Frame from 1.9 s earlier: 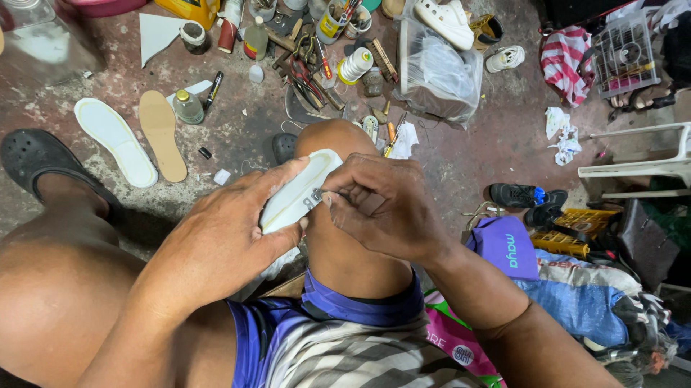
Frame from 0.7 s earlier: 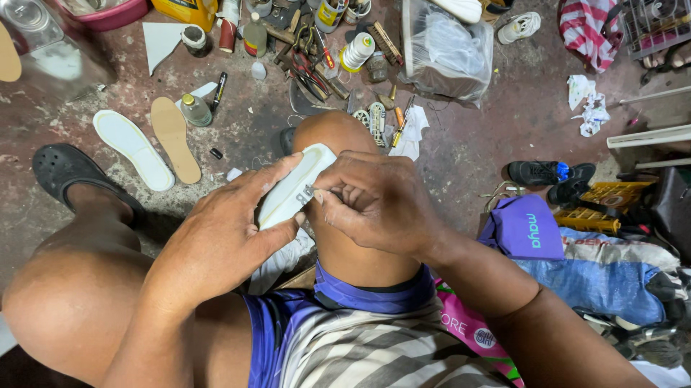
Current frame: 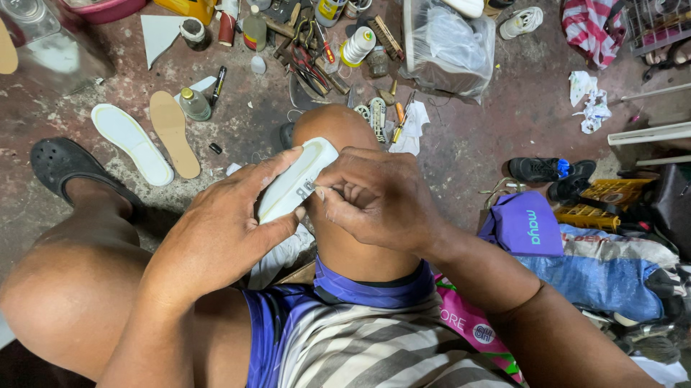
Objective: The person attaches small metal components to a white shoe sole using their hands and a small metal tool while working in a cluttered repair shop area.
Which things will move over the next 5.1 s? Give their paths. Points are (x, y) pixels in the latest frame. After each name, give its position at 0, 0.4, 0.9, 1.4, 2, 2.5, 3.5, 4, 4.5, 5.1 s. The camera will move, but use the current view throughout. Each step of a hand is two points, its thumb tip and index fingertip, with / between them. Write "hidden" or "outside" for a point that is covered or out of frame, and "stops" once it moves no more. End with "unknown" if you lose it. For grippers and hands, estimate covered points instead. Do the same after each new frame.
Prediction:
white shoe sole with dark side lettering: (283, 195) (283, 196) (282, 196) (281, 197) (281, 198) (282, 198) (281, 195) (282, 195) (284, 195) (293, 207)
small thin metal tool: (316, 184) (317, 187) (317, 185) (316, 181) (315, 182) (313, 182) (313, 184) (314, 185) (324, 179) (335, 182)
left hand: (291, 222)/(294, 150) (292, 222)/(295, 149) (291, 221)/(295, 149) (292, 221)/(294, 151) (292, 223)/(295, 151) (293, 224)/(293, 151) (287, 220)/(290, 149) (290, 219)/(293, 146) (304, 213)/(293, 146) (315, 201)/(283, 122)
right hand: (328, 196)/(325, 185) (328, 196)/(326, 184) (328, 194)/(324, 182) (323, 189)/(323, 178) (325, 192)/(321, 176) (323, 191)/(320, 175) (325, 194)/(320, 178) (328, 197)/(320, 181) (333, 193)/(329, 183) (338, 192)/(345, 182)

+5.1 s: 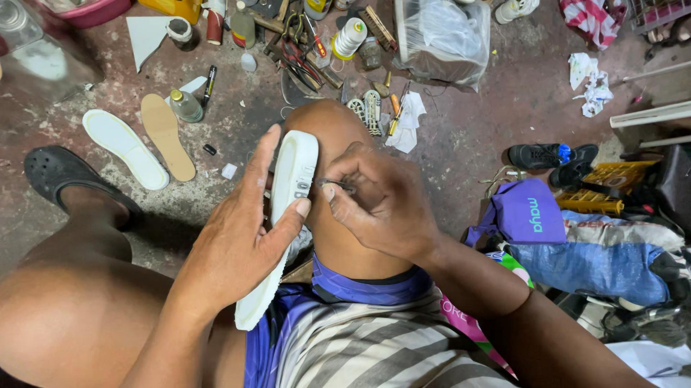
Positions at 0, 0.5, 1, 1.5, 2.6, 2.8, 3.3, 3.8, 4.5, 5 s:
white shoe sole with dark side lettering: (282, 210) (289, 214) (292, 214) (294, 212) (298, 209) stops
left hand: (304, 202)/(268, 123) (309, 212)/(265, 127) (313, 212)/(270, 129) (315, 212)/(264, 129) (319, 210)/(263, 129) (318, 210)/(263, 129) (319, 212)/(269, 134) stops

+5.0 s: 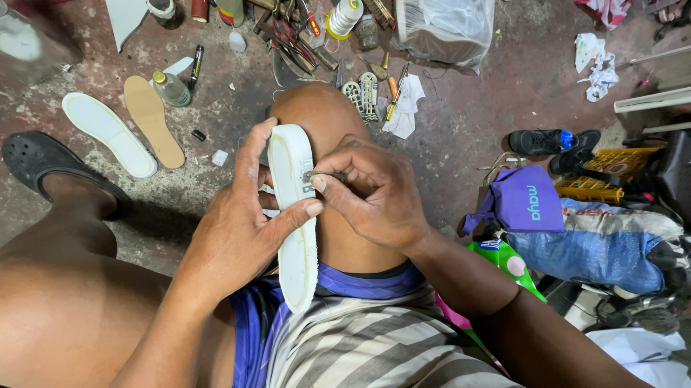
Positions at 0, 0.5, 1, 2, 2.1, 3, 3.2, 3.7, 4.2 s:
white shoe sole with dark side lettering: (293, 200) (290, 200) (264, 218) (261, 216) (262, 215) (266, 211) stops
small thin metal tool: (316, 174) (314, 178) (304, 196) (295, 200) (293, 199) (302, 192) (300, 190) (305, 189) (306, 185)
left hand: (316, 208)/(263, 121) (315, 208)/(262, 115) (298, 228)/(293, 147) (293, 231)/(295, 144) (289, 230)/(294, 146) (294, 226)/(290, 144) (295, 224)/(292, 143) stops
right hand: (318, 181)/(320, 179) (317, 185)/(320, 178) (315, 199)/(312, 190) (304, 204)/(299, 195) (301, 203)/(299, 196) (311, 201)/(312, 195) (307, 197)/(311, 190) (312, 195)/(316, 192) (309, 190)/(314, 189)

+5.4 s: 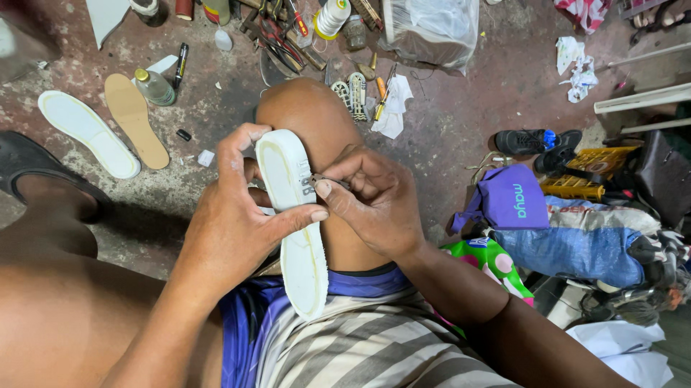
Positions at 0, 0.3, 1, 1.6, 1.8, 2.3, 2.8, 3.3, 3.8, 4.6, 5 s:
white shoe sole with dark side lettering: (292, 204) (296, 203) (293, 202) (292, 202) (292, 202) (292, 201) (283, 207) (274, 208) (275, 207) (273, 203) (263, 194)
small thin metal tool: (322, 178) (322, 176) (318, 176) (316, 176) (317, 176) (316, 176) (313, 172) (302, 185) (301, 184) (297, 186) (306, 138)
left hand: (321, 214)/(258, 128) (325, 212)/(261, 133) (324, 210)/(257, 134) (320, 208)/(259, 133) (318, 210)/(257, 136) (319, 207)/(259, 133) (306, 216)/(258, 128) (303, 217)/(264, 131) (302, 215)/(265, 128) (302, 212)/(266, 126) (278, 204)/(235, 104)
right hand: (324, 187)/(325, 184) (322, 183)/(329, 183) (319, 183)/(325, 183) (317, 184)/(323, 184) (316, 186)/(323, 183) (316, 184)/(324, 183) (320, 179)/(320, 174) (306, 189)/(310, 180) (306, 188)/(309, 177) (302, 186)/(304, 177) (318, 143)/(314, 136)

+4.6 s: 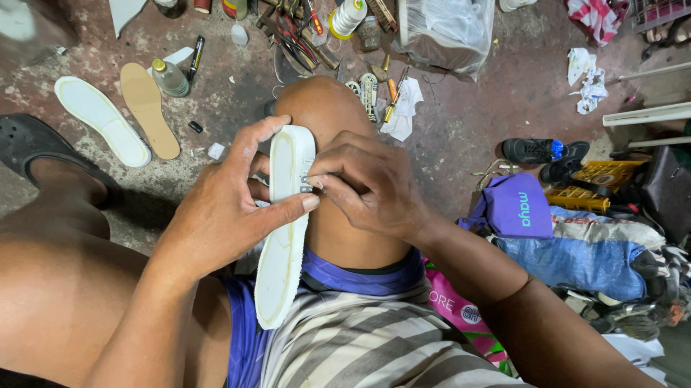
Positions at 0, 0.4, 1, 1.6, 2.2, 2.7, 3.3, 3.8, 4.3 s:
white shoe sole with dark side lettering: (286, 195) (277, 185) (258, 244) (266, 263) (261, 266) stops
small thin metal tool: (310, 179) (322, 132) (309, 170) (283, 230) (281, 228) stops
left hand: (314, 205)/(281, 120) (291, 196)/(253, 96) (252, 219)/(200, 138) (286, 262)/(246, 190) (285, 259)/(244, 187) (281, 252)/(237, 184) stops
right hand: (315, 179)/(318, 170) (334, 137)/(330, 130) (314, 172)/(313, 170) (286, 236)/(287, 226) (284, 236)/(289, 230) (286, 235)/(287, 226) (284, 231)/(286, 224) (282, 230)/(284, 224) (287, 234)/(283, 223)

